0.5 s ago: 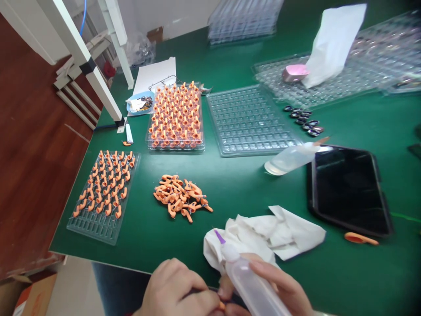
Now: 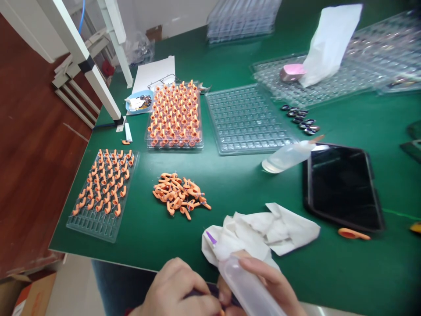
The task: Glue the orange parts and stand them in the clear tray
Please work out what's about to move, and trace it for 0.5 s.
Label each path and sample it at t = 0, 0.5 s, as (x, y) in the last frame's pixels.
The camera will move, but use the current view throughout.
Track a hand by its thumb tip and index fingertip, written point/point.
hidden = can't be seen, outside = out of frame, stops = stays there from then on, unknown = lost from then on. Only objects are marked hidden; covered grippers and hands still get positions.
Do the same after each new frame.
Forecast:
small orange plastic part: (222, 312) (204, 263)
left hand: (220, 304)/(220, 306) (207, 268)/(206, 269)

